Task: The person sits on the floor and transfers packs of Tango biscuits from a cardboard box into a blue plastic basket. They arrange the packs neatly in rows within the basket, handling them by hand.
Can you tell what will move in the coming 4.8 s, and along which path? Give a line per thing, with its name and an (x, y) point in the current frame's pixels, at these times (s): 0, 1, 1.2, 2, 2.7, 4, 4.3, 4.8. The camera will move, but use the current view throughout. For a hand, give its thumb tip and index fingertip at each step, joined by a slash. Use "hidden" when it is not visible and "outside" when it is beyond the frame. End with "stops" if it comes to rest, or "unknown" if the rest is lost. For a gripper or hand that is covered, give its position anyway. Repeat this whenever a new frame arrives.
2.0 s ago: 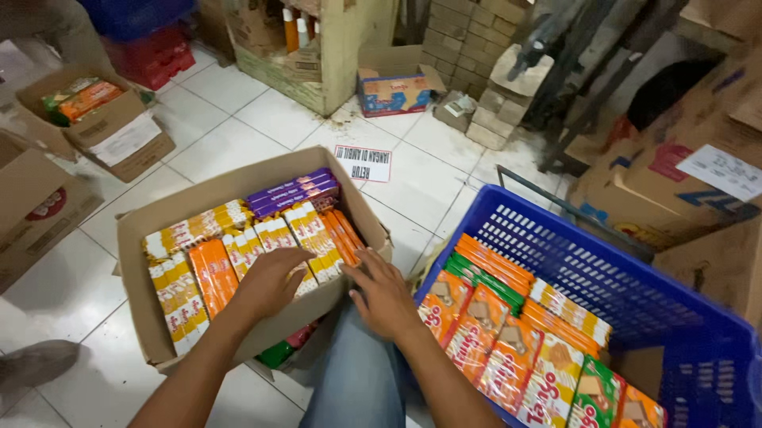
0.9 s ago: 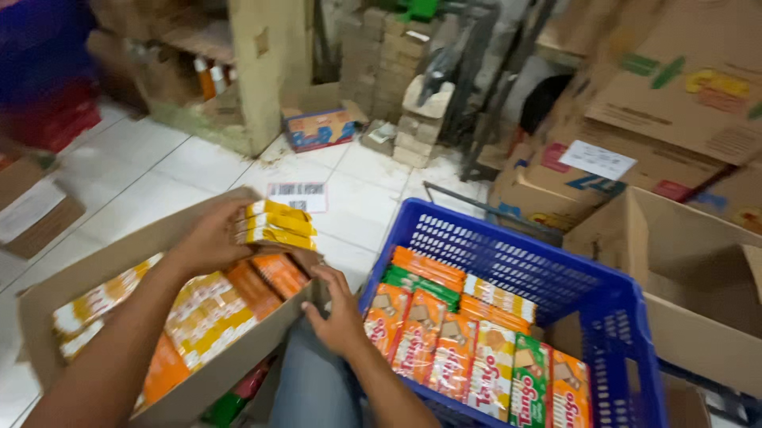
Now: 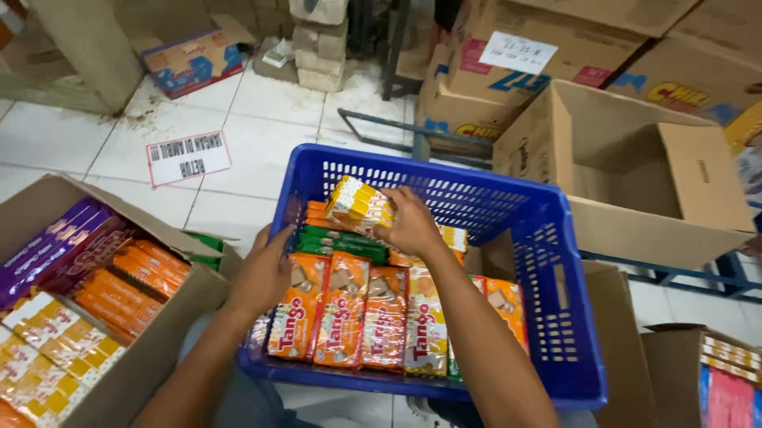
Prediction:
bunch of yellow-white Tango packs: (361, 206) (316, 238) (315, 241) (316, 239) (317, 243) (339, 243) stops
bunch of yellow-white Tango packs: (65, 339) (65, 339) (65, 339) (65, 339) (65, 339) (65, 339) (85, 327) (106, 323)
left hand: (288, 262)/(291, 227) (277, 254)/(286, 216) (277, 254)/(286, 217) (277, 256)/(286, 217) (275, 260)/(285, 219) (18, 382)/(57, 351) (79, 387)/(94, 331) (77, 346)/(110, 320)
right hand: (374, 233)/(381, 193) (322, 259)/(321, 227) (321, 261)/(322, 228) (320, 243)/(328, 225) (324, 248)/(326, 231) (131, 372)/(112, 343) (130, 368)/(111, 345) (133, 363)/(119, 348)

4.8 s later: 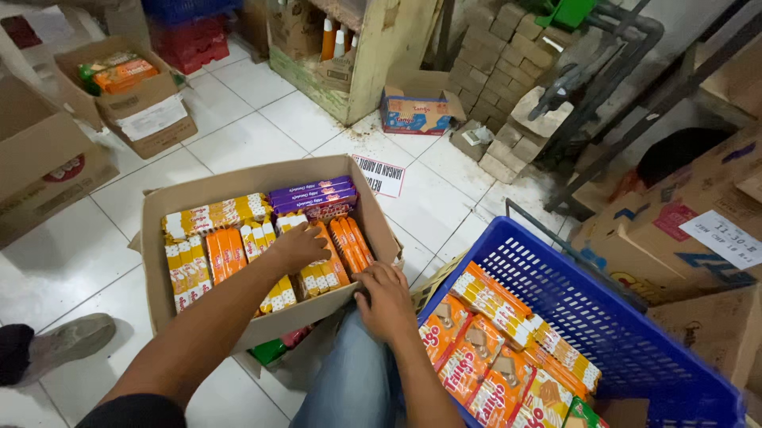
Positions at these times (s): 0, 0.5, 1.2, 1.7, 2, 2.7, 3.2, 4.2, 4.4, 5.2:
bunch of yellow-white Tango packs: (311, 257) (342, 183) (526, 254) (546, 274) (552, 274) (504, 273) (512, 278) (518, 278) stops
left hand: (300, 260)/(324, 257) (335, 205)/(330, 172) (526, 271)/(513, 211) (548, 303)/(589, 267) (474, 283)/(467, 240) (477, 275)/(474, 252) (476, 277)/(473, 252) stops
right hand: (356, 295)/(353, 279) (359, 289)/(356, 268) (565, 295)/(632, 269) (557, 313)/(601, 260) (566, 308)/(576, 274) (509, 288)/(515, 268) (488, 302)/(495, 272) (488, 299)/(499, 259) (491, 294)/(502, 256) (509, 319)/(506, 280)

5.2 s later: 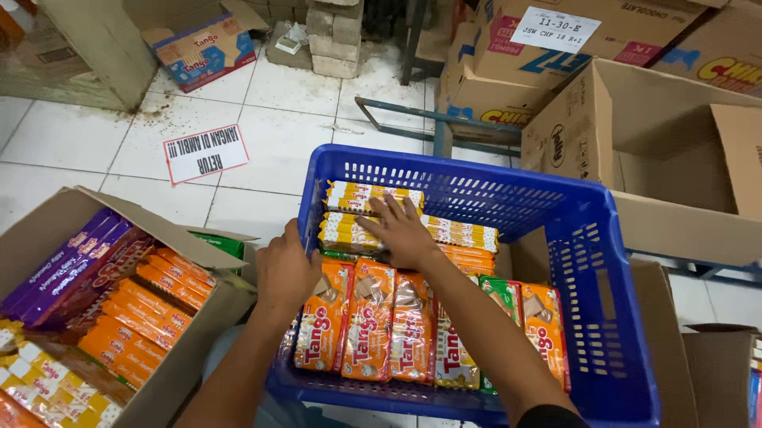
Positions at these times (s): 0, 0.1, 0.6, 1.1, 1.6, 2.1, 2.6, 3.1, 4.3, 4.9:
bunch of yellow-white Tango packs: (57, 388) (57, 388) (57, 388) (57, 388) (57, 388) (57, 388) (57, 388) (57, 388) (55, 404) outside
left hand: (315, 253)/(296, 226) (314, 253)/(296, 225) (315, 253)/(296, 225) (316, 253)/(296, 226) (315, 250)/(297, 224) (313, 253)/(297, 226) (271, 295)/(278, 268) outside outside/(51, 384) outside
right hand: (381, 257)/(356, 220) (377, 257)/(355, 220) (376, 249)/(356, 217) (374, 247)/(358, 211) (404, 211)/(425, 218) (391, 229)/(431, 215) (256, 409)/(276, 324) (255, 395)/(252, 343) outside outside

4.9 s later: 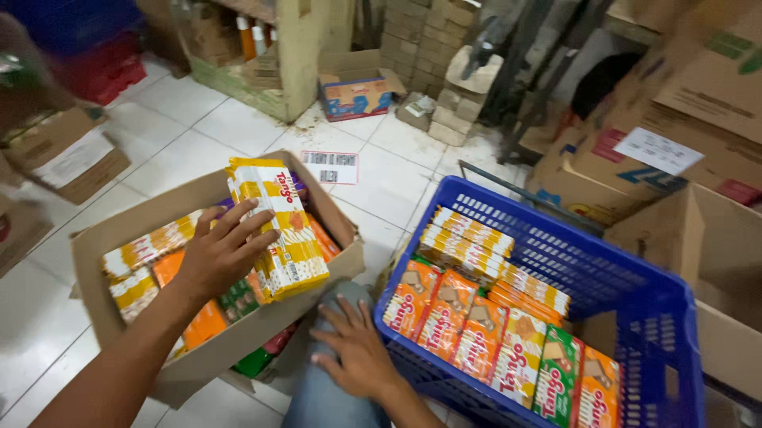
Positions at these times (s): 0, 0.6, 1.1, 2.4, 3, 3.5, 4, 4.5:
bunch of yellow-white Tango packs: (277, 228) (484, 254) (566, 284) (548, 271) (554, 274) stops
left hand: (262, 236)/(274, 236) (496, 283)/(479, 247) (507, 348)/(514, 301) (489, 354)/(506, 318) (489, 358)/(503, 320) (481, 358)/(502, 321) stops
right hand: (314, 359)/(309, 334) (495, 323)/(539, 277) (580, 304)/(584, 261) (552, 286)/(558, 253) (568, 306)/(560, 304) (549, 297)/(552, 315) (542, 298)/(549, 320) (539, 303)/(543, 312)

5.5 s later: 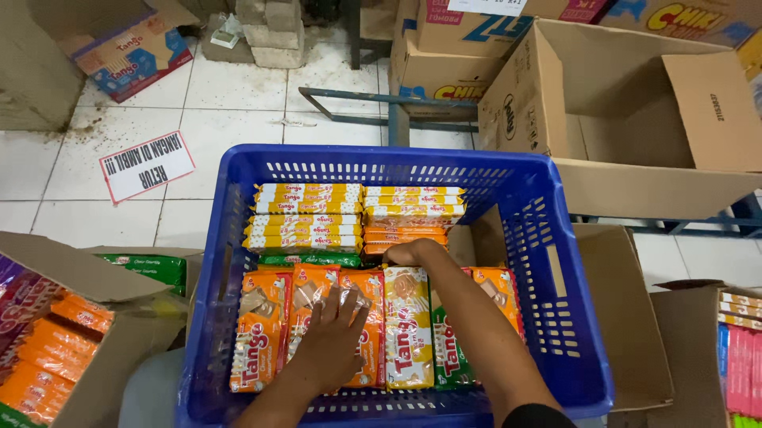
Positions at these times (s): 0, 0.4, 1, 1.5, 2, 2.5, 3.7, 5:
bunch of orange Tango packs: hidden hidden hidden outside outside outside (312, 361) (411, 232)
left hand: (361, 359)/(367, 304) (360, 358)/(367, 303) (345, 356)/(329, 358) outside outside outside (330, 425)/(306, 367) (397, 406)/(373, 396)
right hand: (383, 258)/(389, 263) (385, 258)/(391, 257) (386, 300)/(351, 269) outside outside outside outside/(343, 339) (404, 253)/(396, 213)

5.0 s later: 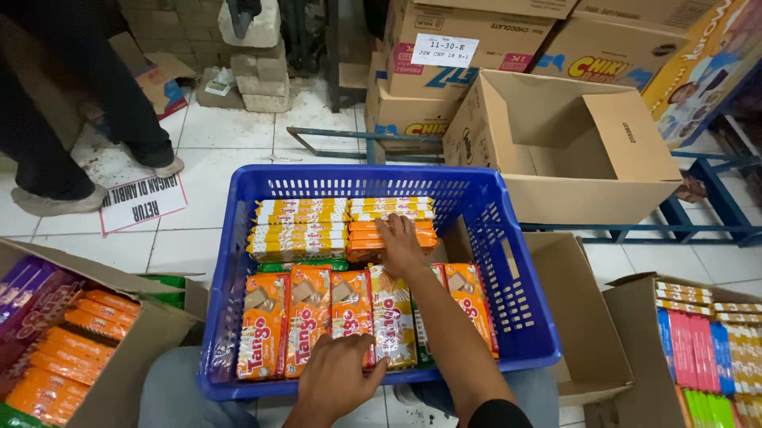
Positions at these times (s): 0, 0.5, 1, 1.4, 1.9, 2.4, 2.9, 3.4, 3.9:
bunch of yellow-white Tango packs: outside outside outside outside outside outside (246, 322) (504, 226) (469, 216)
left hand: (387, 360)/(367, 357) (386, 370)/(370, 374) outside outside outside outside (227, 332)/(256, 261) (405, 289)/(401, 238) (398, 275)/(396, 245)
right hand: (386, 253)/(377, 220) (307, 291)/(306, 245) outside/(83, 408) outside outside outside (280, 354)/(292, 272) (493, 239)/(529, 197) (456, 218)/(482, 211)

